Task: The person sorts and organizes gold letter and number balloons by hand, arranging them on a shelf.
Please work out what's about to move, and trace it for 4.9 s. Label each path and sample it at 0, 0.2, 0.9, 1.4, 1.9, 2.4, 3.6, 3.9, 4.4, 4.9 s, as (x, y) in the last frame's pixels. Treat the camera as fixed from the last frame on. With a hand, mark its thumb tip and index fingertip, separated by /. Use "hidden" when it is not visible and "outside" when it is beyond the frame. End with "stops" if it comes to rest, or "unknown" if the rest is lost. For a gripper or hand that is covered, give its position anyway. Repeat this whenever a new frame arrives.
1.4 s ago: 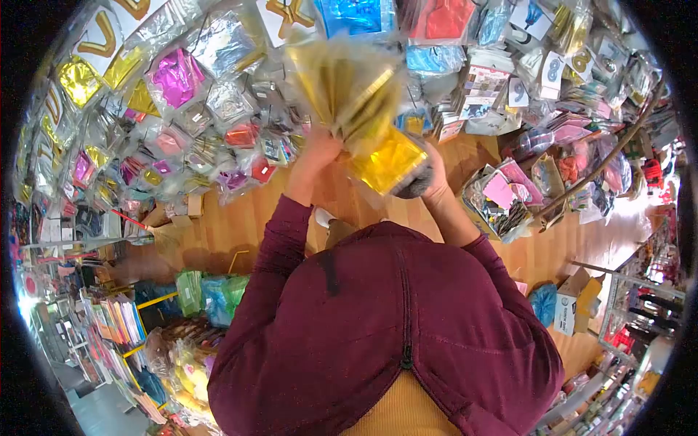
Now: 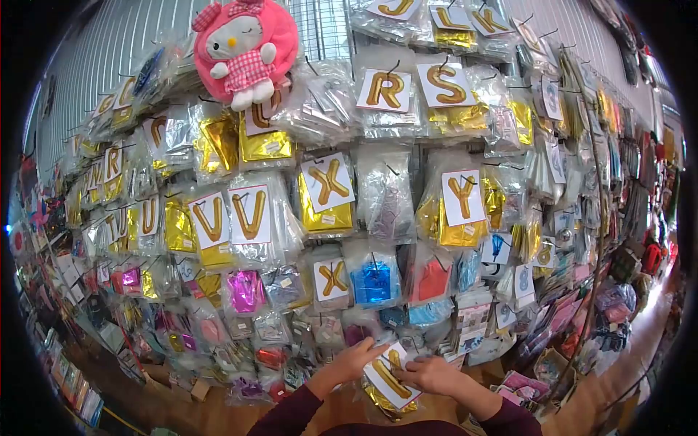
bundle of gold letter K balloon packets: (389, 378) (390, 385) (389, 396) (388, 382) (386, 385) (376, 315) (385, 154) (321, 218) (292, 254) (294, 276)
dark gray cloth: hidden hidden hidden (434, 375) (399, 383) (405, 307) (440, 144) (380, 171) (333, 238) (318, 266)
metal display hook: hidden hidden hidden (411, 364) hidden hidden hidden hidden (326, 206) (319, 237)
left hand: (372, 363)/(389, 345) (374, 372)/(389, 350) (387, 375)/(390, 355) (380, 362)/(380, 347) (381, 358)/(381, 343) (333, 331)/(322, 307) (278, 354)/(278, 348) (207, 248)/(220, 242) (285, 215)/(289, 219) (285, 231)/(291, 234)
right hand: (413, 378)/(399, 370) (408, 385)/(396, 375) (405, 390)/(395, 382) (424, 366)/(423, 348) (392, 369)/(389, 362) (414, 281)/(413, 279) (443, 88)/(436, 83) (374, 129)/(370, 128) (338, 206)/(334, 205) (323, 238)/(319, 237)

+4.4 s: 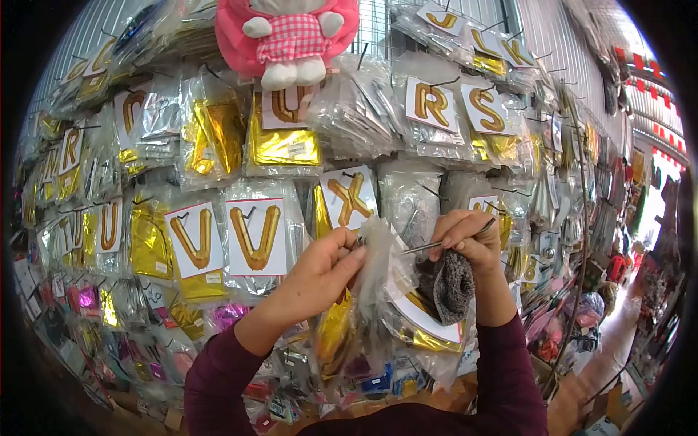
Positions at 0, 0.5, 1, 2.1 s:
bundle of gold letter K balloon packets: (384, 307) (377, 333) (364, 279) (470, 29)
dark gray cloth: (452, 286) (424, 320) (403, 321) (515, 16)
metal display hook: (436, 244) (409, 281) (400, 269) hidden
left hand: (362, 252)/(363, 257) (346, 271)/(352, 274) (331, 249)/(335, 230) (255, 237)/(256, 211)
right hand: (459, 246)/(449, 244) (429, 285)/(420, 282) (412, 277)/(405, 269) outside

